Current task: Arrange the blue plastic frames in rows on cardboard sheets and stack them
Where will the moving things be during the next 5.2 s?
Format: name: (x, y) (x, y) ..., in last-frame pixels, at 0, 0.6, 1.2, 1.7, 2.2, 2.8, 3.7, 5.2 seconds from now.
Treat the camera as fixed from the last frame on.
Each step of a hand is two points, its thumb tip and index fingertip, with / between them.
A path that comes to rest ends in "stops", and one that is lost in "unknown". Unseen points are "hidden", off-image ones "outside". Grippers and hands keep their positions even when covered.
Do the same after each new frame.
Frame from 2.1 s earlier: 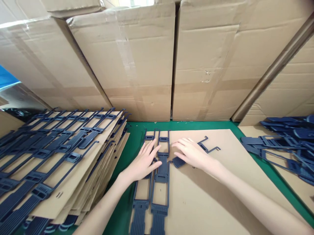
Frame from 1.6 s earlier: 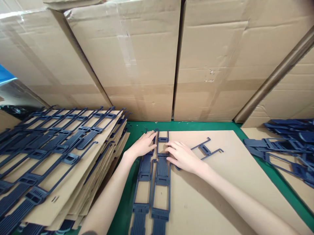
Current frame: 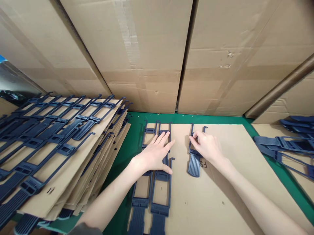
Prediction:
blue plastic frame: (196, 151) (180, 147) (179, 147) (179, 148) (182, 137) stops
blue plastic frame: hidden hidden hidden hidden hidden (295, 165) hidden (227, 159)
left hand: (173, 174)/(176, 141) (173, 167)/(176, 140) (172, 168)/(175, 141) (171, 167)/(175, 141) (172, 165)/(175, 141) (157, 136)/(149, 119) (147, 132)/(145, 130) (172, 152)/(175, 147)
right hand: (192, 137)/(194, 140) (185, 143)/(179, 139) (184, 145)/(182, 149) (184, 144)/(183, 148) (264, 147)/(261, 141) (273, 155)/(272, 150) unknown

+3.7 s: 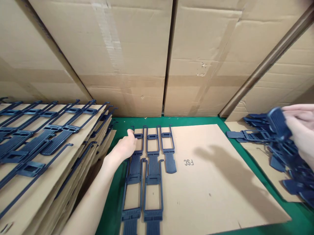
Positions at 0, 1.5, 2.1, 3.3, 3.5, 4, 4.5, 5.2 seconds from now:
blue plastic frame: hidden (210, 156) (202, 166) (179, 186) (179, 186) (179, 184) stops
left hand: (135, 139)/(133, 137) (161, 155)/(164, 150) (172, 173)/(173, 170) (156, 177)/(166, 155) (158, 175)/(166, 155) stops

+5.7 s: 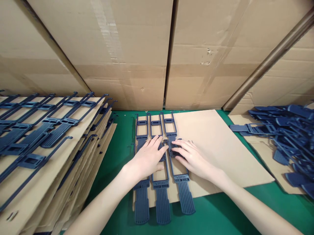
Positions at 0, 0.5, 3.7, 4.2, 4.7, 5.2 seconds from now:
blue plastic frame: hidden hidden hidden (246, 127) (271, 114) (198, 140)
left hand: (161, 168)/(169, 146) (166, 167)/(171, 139) (178, 161)/(178, 142) (175, 156)/(177, 140) (175, 155)/(178, 139) unknown

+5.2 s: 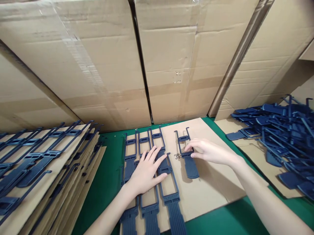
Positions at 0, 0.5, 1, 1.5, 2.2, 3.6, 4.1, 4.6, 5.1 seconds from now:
blue plastic frame: (187, 153) (187, 157) (178, 147) (178, 147) (174, 145) stops
blue plastic frame: (243, 134) (243, 134) (243, 134) (243, 134) (240, 135) (190, 168) (197, 188) (195, 193) (196, 193)
right hand: (192, 153)/(186, 153) (193, 162)/(191, 164) (185, 166)/(176, 153) (183, 163)/(176, 154) (223, 135)/(226, 131) (205, 204)/(187, 179) (212, 216)/(187, 192) (192, 167)/(183, 163) (192, 166)/(184, 165)

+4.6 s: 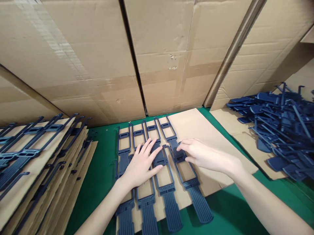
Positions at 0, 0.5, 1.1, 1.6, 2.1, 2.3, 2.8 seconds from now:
blue plastic frame: (190, 183) (191, 182) (186, 187) (188, 189) stops
right hand: (188, 158)/(178, 155) (187, 157)/(179, 157) (167, 151)/(162, 143) stops

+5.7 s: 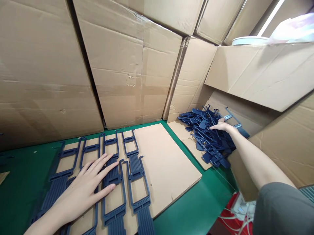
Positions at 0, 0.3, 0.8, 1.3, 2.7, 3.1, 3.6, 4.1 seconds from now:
bunch of blue plastic frames: (209, 134) (209, 133) (207, 132) (204, 133) (196, 135) stops
blue plastic frame: hidden hidden hidden hidden (231, 176) (198, 121) (198, 122) (183, 174)
right hand: (209, 129)/(220, 119) (212, 128)/(224, 120) (209, 127)/(219, 122) (184, 128)/(189, 120) (220, 170)/(230, 164) (199, 128)/(204, 121) (197, 123)/(196, 119) (189, 175)/(189, 174)

